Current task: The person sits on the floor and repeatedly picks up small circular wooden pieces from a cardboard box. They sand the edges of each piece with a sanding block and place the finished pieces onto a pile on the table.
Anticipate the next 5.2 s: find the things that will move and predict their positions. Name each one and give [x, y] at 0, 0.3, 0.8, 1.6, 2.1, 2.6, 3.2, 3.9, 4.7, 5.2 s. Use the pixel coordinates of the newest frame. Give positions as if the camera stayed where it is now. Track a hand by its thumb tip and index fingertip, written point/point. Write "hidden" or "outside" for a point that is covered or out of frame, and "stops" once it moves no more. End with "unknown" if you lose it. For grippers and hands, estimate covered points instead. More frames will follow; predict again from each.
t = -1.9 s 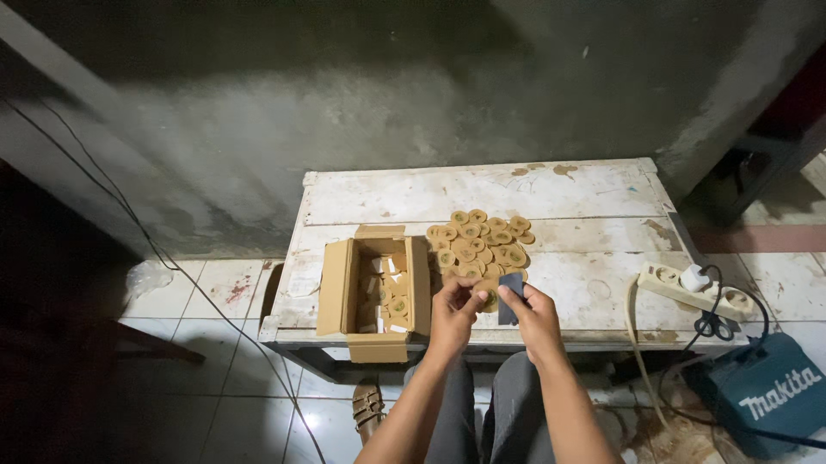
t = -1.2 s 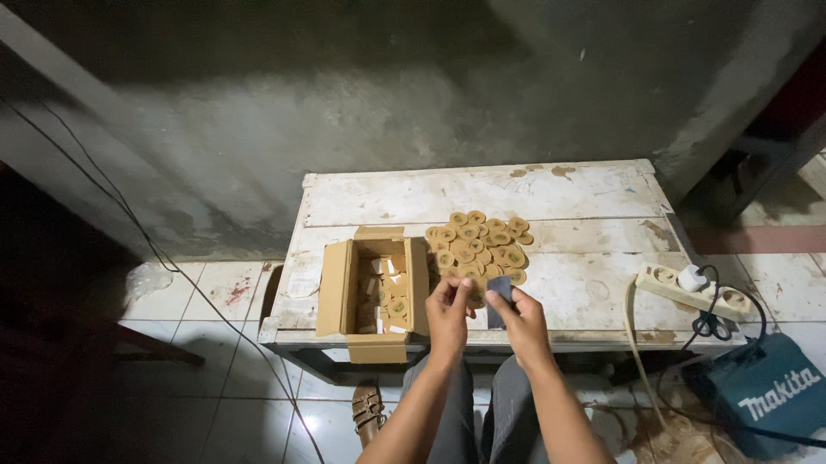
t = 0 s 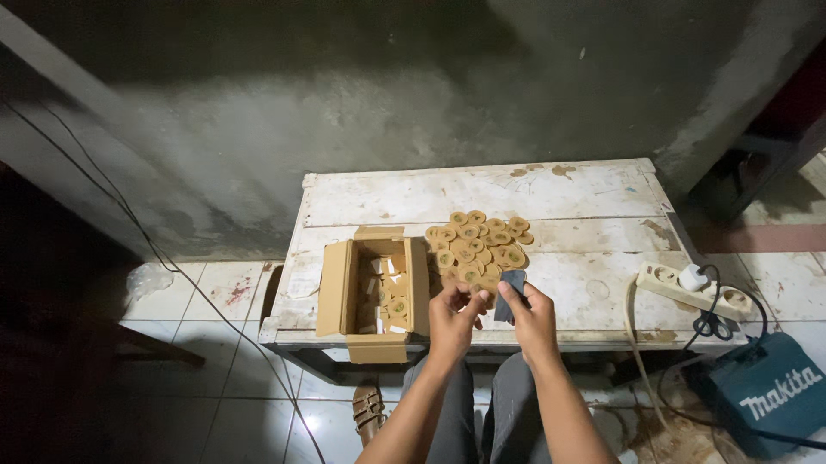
dark gray folded sandpaper: [510, 291] [501, 300] [504, 296] [504, 298] [501, 294] [504, 297] [510, 294] [527, 303] [519, 314] [514, 335]
small round wooden slice: [484, 295] [476, 297] [480, 298] [480, 297] [478, 296] [481, 301] [485, 304] [464, 308] hidden hidden
left hand: [489, 291]/[482, 298] [472, 284]/[474, 297] [477, 289]/[476, 303] [477, 289]/[476, 301] [477, 292]/[476, 294] [479, 294]/[479, 293] [483, 299]/[485, 296] [463, 312]/[459, 313] [404, 295]/[397, 288] [393, 307]/[399, 298]
right hand: [500, 282]/[500, 300] [485, 291]/[488, 302] [488, 280]/[487, 300] [490, 283]/[487, 296] [490, 286]/[490, 297] [490, 286]/[490, 303] [498, 284]/[500, 310] [522, 299]/[514, 299] [514, 309]/[505, 311] [508, 329]/[502, 332]

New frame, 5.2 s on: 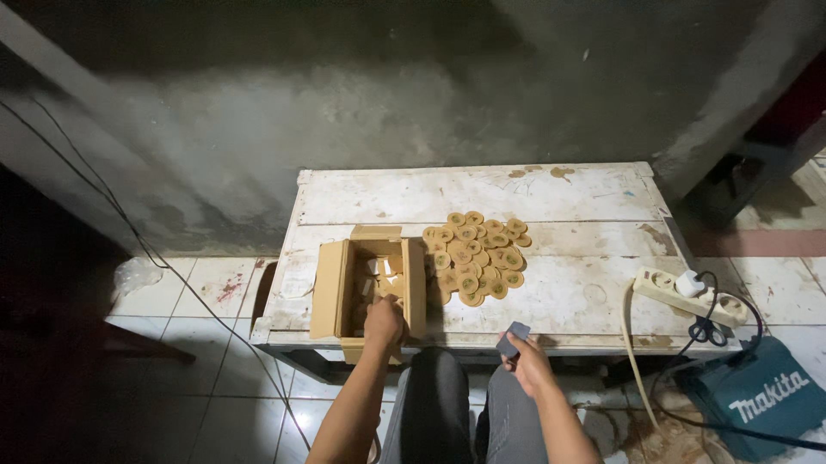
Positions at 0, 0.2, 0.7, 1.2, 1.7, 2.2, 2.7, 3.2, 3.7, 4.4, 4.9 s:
dark gray folded sandpaper: [512, 339] [514, 346] [512, 348] [510, 349] [507, 340] [509, 310] [513, 310] [514, 311] [514, 311] [502, 307] [492, 303]
small round wooden slice: hidden hidden [389, 294] [393, 285] [441, 284] [479, 293] [489, 301] [494, 310] [489, 305] [472, 302] [467, 295]
left hand: [390, 309]/[396, 299] [391, 314]/[393, 299] [394, 299]/[394, 301] [392, 286]/[393, 283] [441, 289]/[437, 283] [476, 298]/[466, 295] [488, 305]/[477, 302] [495, 317]/[481, 316] [485, 315]/[474, 306] [469, 299]/[470, 294] [464, 299]/[465, 299]
right hand: [507, 333]/[501, 335] [508, 342]/[500, 341] [507, 344]/[500, 343] [503, 349]/[499, 342] [501, 339]/[501, 331] [507, 289]/[507, 287] [518, 287]/[513, 290] [516, 288]/[517, 291] [523, 287]/[518, 288] [495, 316]/[486, 309] [487, 334]/[472, 328]

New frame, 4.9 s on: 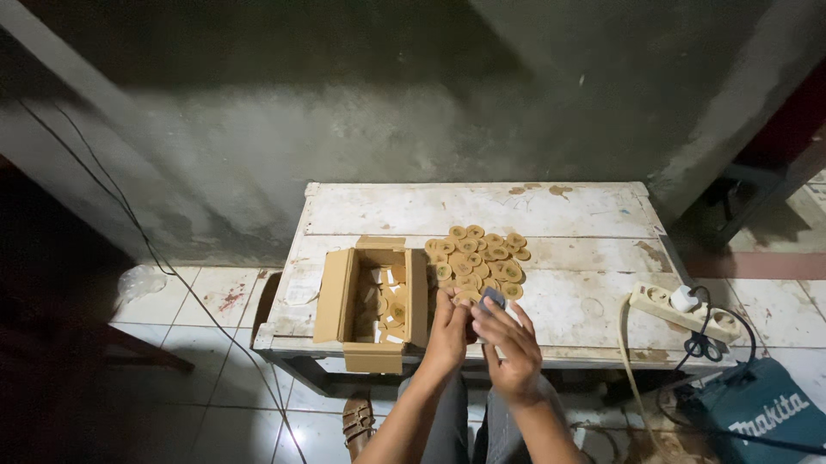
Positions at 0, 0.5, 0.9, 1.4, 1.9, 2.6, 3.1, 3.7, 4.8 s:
right hand: [485, 332]/[471, 326] [487, 332]/[475, 324] [487, 335]/[472, 323] [488, 337]/[472, 327] [488, 336]/[469, 325] [492, 328]/[481, 318] [486, 333]/[472, 324] [485, 339]/[480, 315] [497, 313]/[483, 303]

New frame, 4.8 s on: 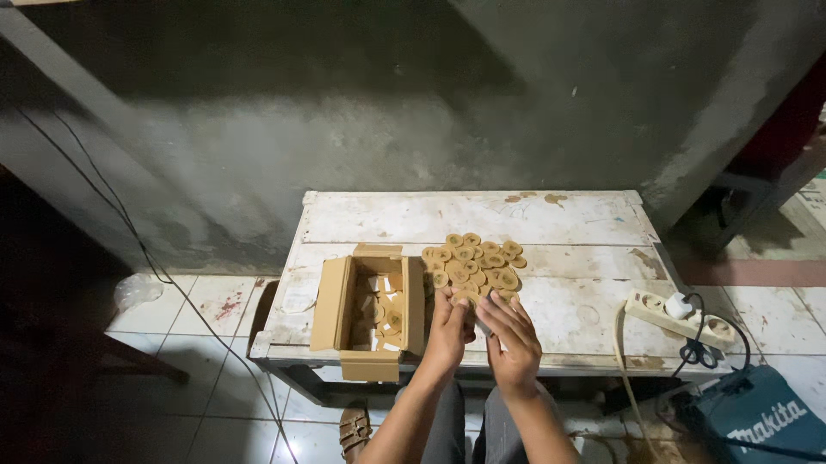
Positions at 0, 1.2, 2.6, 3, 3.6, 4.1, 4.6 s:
dark gray folded sandpaper: [483, 324] hidden [488, 292] [491, 290] [490, 296] [498, 292] [497, 290]
left hand: [464, 299]/[461, 301] [466, 285]/[468, 294] [468, 278]/[476, 288] [469, 277]/[468, 298] [468, 281]/[464, 300] [469, 282]/[469, 303] [471, 282]/[474, 302]

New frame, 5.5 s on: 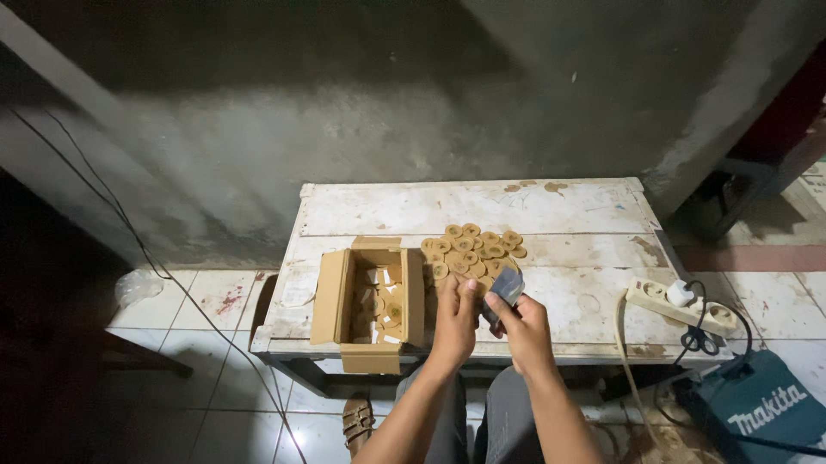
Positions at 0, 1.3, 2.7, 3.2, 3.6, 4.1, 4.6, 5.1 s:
dark gray folded sandpaper: [503, 291] [492, 302] [492, 320] [491, 312] [484, 321] [476, 332] [483, 308] [479, 313]
left hand: [469, 278]/[474, 294] [464, 282]/[470, 303] [467, 293]/[467, 306] [466, 293]/[468, 306] [468, 295]/[465, 306] [464, 295]/[466, 303] stops
right hand: [485, 292]/[489, 311] [476, 307]/[481, 296] [497, 324]/[482, 306] [483, 337]/[477, 322] [491, 330]/[479, 311] [489, 338]/[471, 317] [483, 329]/[477, 307] [478, 335]/[470, 317]

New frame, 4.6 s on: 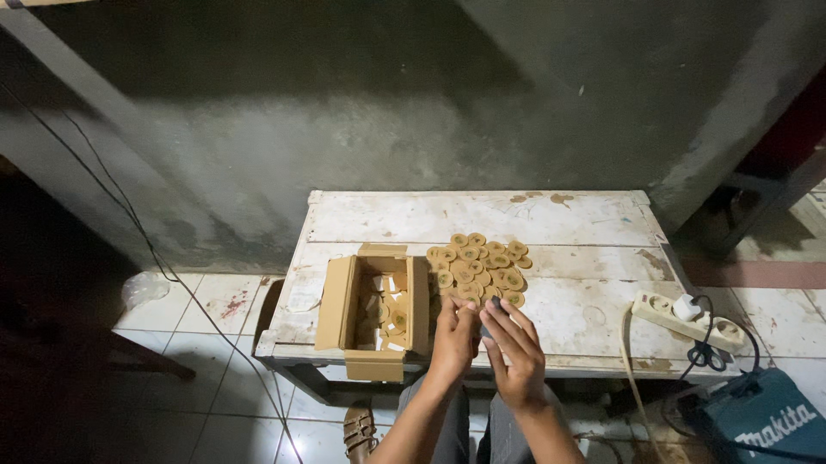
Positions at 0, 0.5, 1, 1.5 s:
dark gray folded sandpaper: [489, 316] [485, 321] [505, 305] [501, 300]

